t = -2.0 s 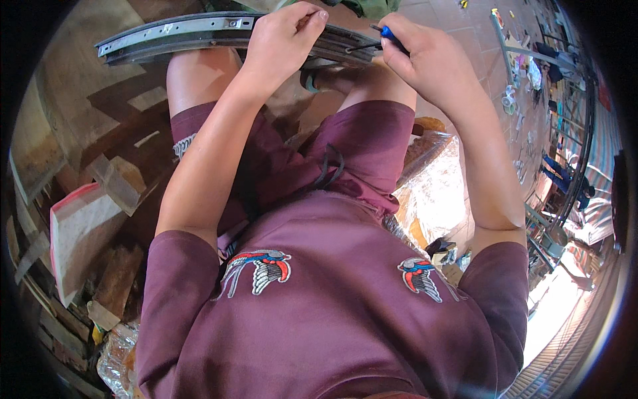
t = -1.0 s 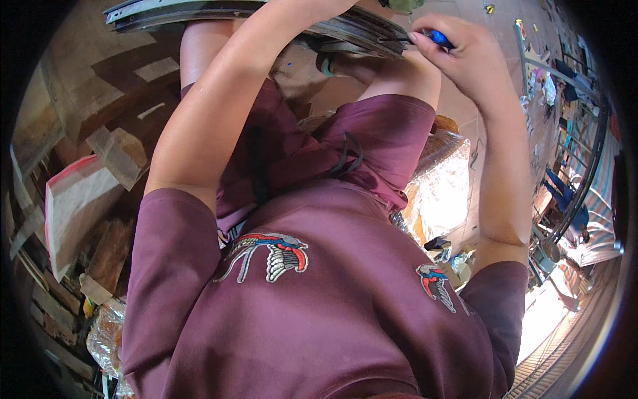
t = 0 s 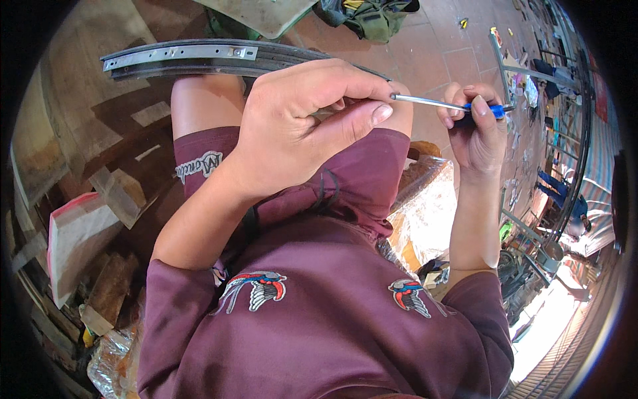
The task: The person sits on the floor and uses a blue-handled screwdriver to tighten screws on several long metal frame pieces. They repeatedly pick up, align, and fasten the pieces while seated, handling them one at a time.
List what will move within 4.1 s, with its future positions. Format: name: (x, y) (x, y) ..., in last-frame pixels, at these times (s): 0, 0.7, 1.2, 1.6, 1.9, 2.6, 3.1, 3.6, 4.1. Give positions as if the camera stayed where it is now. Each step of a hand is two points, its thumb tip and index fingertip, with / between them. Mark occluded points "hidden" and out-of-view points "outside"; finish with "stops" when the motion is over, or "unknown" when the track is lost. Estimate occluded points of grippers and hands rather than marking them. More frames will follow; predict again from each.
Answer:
blue T-handle screwdriver: (477, 110) (420, 156) (411, 149) (382, 152) (386, 142) (386, 134) stops
left hand: (376, 113)/(380, 95) (330, 145)/(332, 152) (340, 133)/(342, 133) (311, 133)/(308, 136) (315, 133)/(311, 138) (316, 130)/(323, 129) (320, 126)/(318, 126) (310, 115)/(310, 117) (314, 118)/(318, 120)
right hand: (480, 107)/(466, 91) (400, 150)/(393, 144) (401, 138)/(395, 136) (372, 142)/(366, 146) (383, 124)/(375, 128) (382, 119)/(379, 119) stops

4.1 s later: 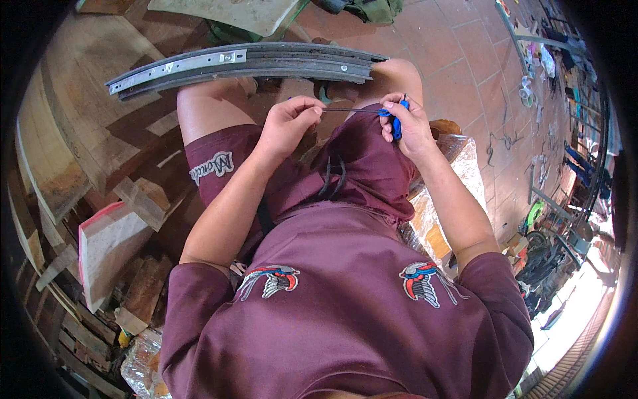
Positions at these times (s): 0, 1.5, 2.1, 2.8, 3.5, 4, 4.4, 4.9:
blue T-handle screwdriver: (395, 118) (409, 73) (429, 78) (417, 72) (397, 54) (409, 60) (407, 61) (408, 54)
long grey metal frame piece: (249, 60) (299, 71) (336, 37) (312, 48) (319, 48) (338, 50) (340, 45) (339, 43)
left hand: (318, 108)/(323, 109) (343, 76)/(318, 58) (350, 19)/(306, 17) (297, 40)/(304, 26) (316, 36)/(306, 23) (336, 39)/(324, 30) (335, 33)/(319, 26) (340, 27)/(324, 28)
right hand: (386, 102)/(385, 101) (387, 75)/(383, 78) (421, 73)/(411, 83) (393, 73)/(387, 65) (378, 50)/(363, 80) (392, 48)/(372, 68) (386, 49)/(383, 80) (378, 47)/(372, 63)

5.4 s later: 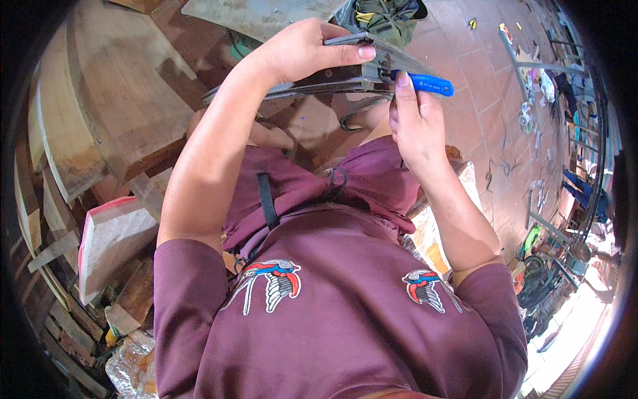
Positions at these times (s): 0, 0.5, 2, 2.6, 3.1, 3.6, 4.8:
blue T-handle screwdriver: (421, 84) (423, 45) (404, 48) (404, 50) (400, 50) (389, 53) (365, 53)
long grey metal frame piece: (369, 73) (352, 47) (357, 49) (358, 47) (359, 47) (346, 49) (321, 54)
left hand: (372, 57)/(350, 55) (359, 16)/(335, 31) (355, 23)/(330, 33) (353, 29)/(328, 34) (357, 31)/(339, 34) (337, 33)/(327, 31) (311, 35)/(308, 33)
right hand: (399, 75)/(392, 92) (391, 38)/(399, 50) (436, 49)/(411, 55) (407, 50)/(402, 58) (405, 49)/(399, 46) (397, 48)/(393, 45) (377, 36)/(384, 50)

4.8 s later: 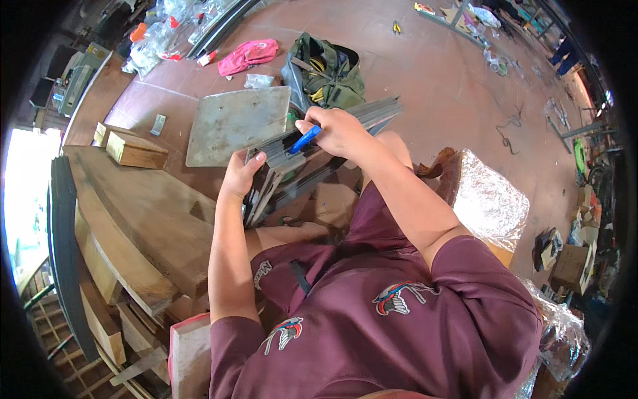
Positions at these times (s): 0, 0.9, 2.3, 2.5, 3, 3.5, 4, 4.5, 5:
blue T-handle screwdriver: (305, 140) (323, 134) (297, 110) (305, 111) (328, 106) (340, 111) (354, 132) (354, 135) (349, 139)
long grey metal frame piece: (281, 159) (297, 152) (282, 132) (279, 136) (304, 141) (313, 142) (319, 158) stops
left hand: (264, 153)/(267, 148) (280, 149)/(282, 147) (258, 121)/(263, 132) (259, 125)/(264, 135) (281, 130)/(274, 129) (294, 133)/(290, 135) (307, 155)/(302, 150) stops
right hand: (302, 125)/(317, 127) (307, 101)/(313, 107) (333, 169)/(330, 147) (347, 152)/(350, 139) (357, 122)/(340, 95) (360, 112)/(344, 104) (366, 118)/(363, 112) (354, 126)/(360, 138) (332, 126)/(350, 129)

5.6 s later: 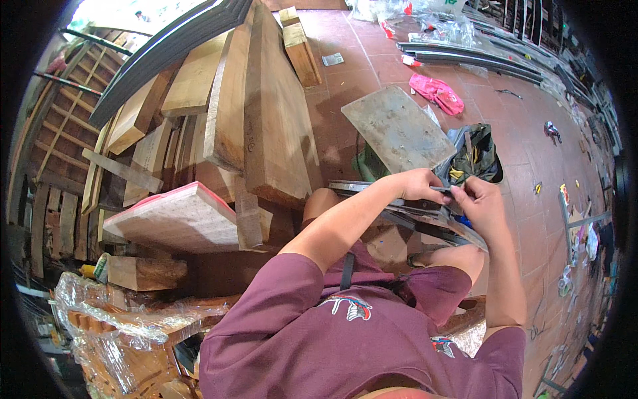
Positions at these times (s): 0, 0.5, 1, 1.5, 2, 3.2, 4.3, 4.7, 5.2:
long grey metal frame piece: (440, 214) (435, 200) (442, 202) (442, 211) (436, 213) (439, 210) (444, 220) (442, 218) (438, 211)
left hand: (443, 204)/(438, 196) (440, 187)/(430, 179) (442, 189)/(437, 184) (443, 202)/(435, 195) (436, 201)/(432, 192) (442, 197)/(433, 191) (447, 208)/(441, 198) (448, 208)/(439, 200) (440, 203)/(435, 197)
right hand: (454, 195)/(465, 197) (450, 268)/(446, 254) (467, 233)/(468, 228) (472, 216)/(468, 225) (467, 207)/(466, 218) (469, 246)/(477, 234) (477, 217)/(483, 237) (476, 219)/(479, 240) (464, 224)/(468, 229)

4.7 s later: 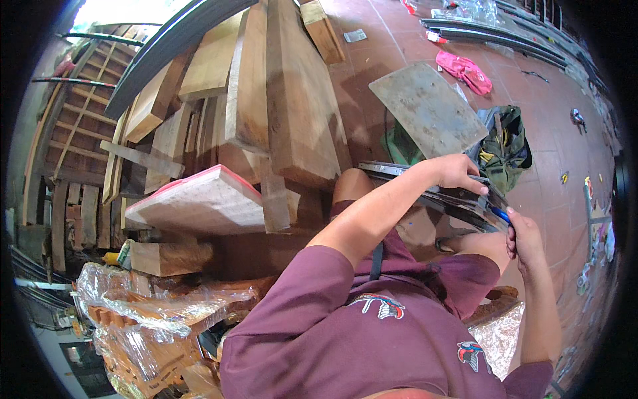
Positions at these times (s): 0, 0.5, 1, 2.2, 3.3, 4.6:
blue T-handle screwdriver: (501, 215) (505, 208) (499, 216) (499, 213) (497, 204) (507, 204)
long grey metal frame piece: (477, 204) (473, 196) (473, 199) (473, 202) (469, 192) (465, 193)
left hand: (483, 195)/(473, 184) (475, 188)/(469, 181) (475, 187)/(467, 179) (479, 193)/(471, 184) (470, 180)/(464, 171) (467, 181)/(460, 174)
right hand: (510, 208)/(512, 231) (500, 213)/(502, 218) (504, 224)/(508, 207) (513, 208)/(511, 229) (502, 201)/(500, 213) (511, 208)/(513, 201)

